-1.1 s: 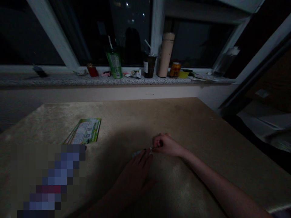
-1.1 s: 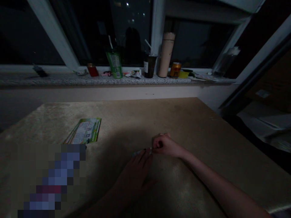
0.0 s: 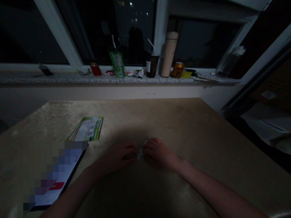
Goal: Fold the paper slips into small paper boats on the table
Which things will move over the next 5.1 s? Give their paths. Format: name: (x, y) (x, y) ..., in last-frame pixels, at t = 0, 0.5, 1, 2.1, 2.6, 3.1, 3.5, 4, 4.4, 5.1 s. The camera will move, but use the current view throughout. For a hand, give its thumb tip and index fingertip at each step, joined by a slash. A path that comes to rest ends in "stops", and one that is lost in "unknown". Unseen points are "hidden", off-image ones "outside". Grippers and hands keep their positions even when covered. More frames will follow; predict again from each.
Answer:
left hand: (135, 159)/(139, 157) (134, 154)/(135, 159) (133, 158)/(136, 159) (136, 152)/(138, 153) (136, 153)/(140, 149) (134, 157)/(140, 150) (133, 157)/(140, 151) (135, 157)/(140, 150) (133, 157)/(140, 151) (138, 156)/(139, 151)
right hand: (145, 156)/(143, 155) (142, 159)/(142, 158) (141, 161)/(140, 160) (143, 157)/(143, 153) (142, 155)/(139, 149) (142, 155)/(141, 152) (140, 156)/(141, 154) (140, 155)/(142, 154) (142, 156)/(141, 154) (151, 144)/(151, 141)

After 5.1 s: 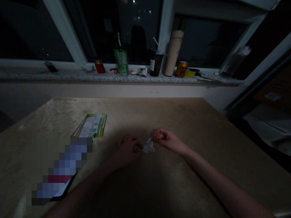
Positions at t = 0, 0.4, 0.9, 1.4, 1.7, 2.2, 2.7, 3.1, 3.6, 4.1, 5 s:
left hand: (141, 153)/(142, 149) (140, 153)/(142, 142) (143, 153)/(144, 143) (146, 149)/(149, 140) (149, 157)/(149, 139) (148, 154)/(148, 140) (145, 150)/(148, 144) (143, 146)/(146, 140) (141, 146)/(147, 141) (143, 147)/(146, 142) (149, 156)/(150, 156)
right hand: (154, 141)/(154, 139) (151, 149)/(148, 139) (150, 149)/(145, 145) (148, 151)/(144, 144) (147, 153)/(143, 149) (147, 150)/(147, 148) (148, 149)/(146, 143) (150, 148)/(144, 144) (151, 146)/(147, 142) (150, 148)/(148, 146) (149, 148)/(150, 152)

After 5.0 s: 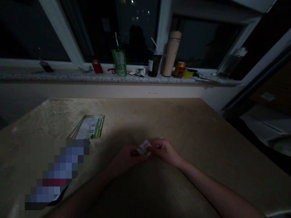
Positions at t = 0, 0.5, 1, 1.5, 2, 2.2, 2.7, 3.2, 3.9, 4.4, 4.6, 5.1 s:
left hand: (147, 158)/(148, 157) (149, 160)/(146, 163) (148, 156)/(148, 158) (143, 146)/(145, 159) (141, 147)/(141, 138) (145, 159)/(149, 144) (149, 166)/(149, 145) (150, 166)/(150, 145) (148, 169)/(151, 147) (147, 180)/(153, 151) (146, 181)/(152, 150) (146, 174)/(152, 153)
right hand: (147, 149)/(148, 153) (146, 146)/(146, 154) (147, 145)/(143, 151) (147, 145)/(146, 152) (151, 144)/(149, 141) (152, 144)/(149, 142) (150, 151)/(144, 145) (151, 156)/(146, 144) (155, 149)/(151, 147) (155, 151)/(149, 148) (154, 155)/(148, 153) (153, 156)/(148, 154)

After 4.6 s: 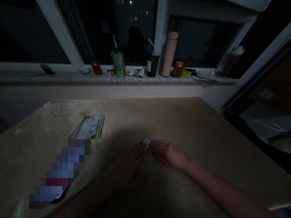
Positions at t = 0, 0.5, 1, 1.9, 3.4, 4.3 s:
left hand: (146, 179)/(151, 149) (146, 173)/(152, 152) (141, 154)/(147, 156) (143, 148)/(145, 146) (154, 174)/(151, 155) (156, 179)/(150, 153)
right hand: (154, 154)/(148, 152) (153, 155)/(148, 153) (150, 156)/(148, 157) (150, 148)/(152, 148) (148, 142)/(150, 145) (149, 143)/(150, 144)

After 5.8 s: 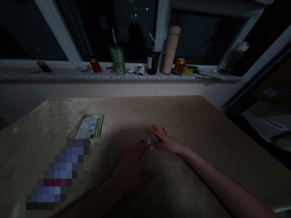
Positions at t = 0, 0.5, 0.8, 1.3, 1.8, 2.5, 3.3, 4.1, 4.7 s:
left hand: (152, 174)/(152, 146) (153, 175)/(152, 146) (153, 173)/(152, 146) (152, 173)/(151, 146) (153, 171)/(151, 146) (150, 169)/(146, 145) (148, 173)/(143, 146) (148, 169)/(142, 148) (143, 149)/(145, 141)
right hand: (152, 144)/(148, 129) (153, 145)/(148, 128) (154, 145)/(149, 129) (152, 146)/(149, 128) (150, 145)/(148, 129) (148, 145)/(148, 129) (154, 144)/(149, 128) (154, 145)/(149, 130) (154, 146)/(149, 140)

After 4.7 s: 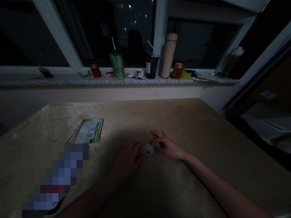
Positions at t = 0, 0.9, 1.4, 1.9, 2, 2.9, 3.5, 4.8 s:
left hand: (143, 153)/(145, 146) (144, 153)/(145, 151) (142, 155)/(148, 150) (137, 156)/(147, 155) (137, 155)/(147, 154) (142, 149)/(142, 150) (156, 178)/(152, 155) (156, 182)/(152, 154)
right hand: (153, 150)/(148, 144) (149, 150)/(148, 149) (153, 156)/(149, 150) (150, 160)/(149, 154) (150, 158)/(149, 154) (150, 147)/(151, 148) stops

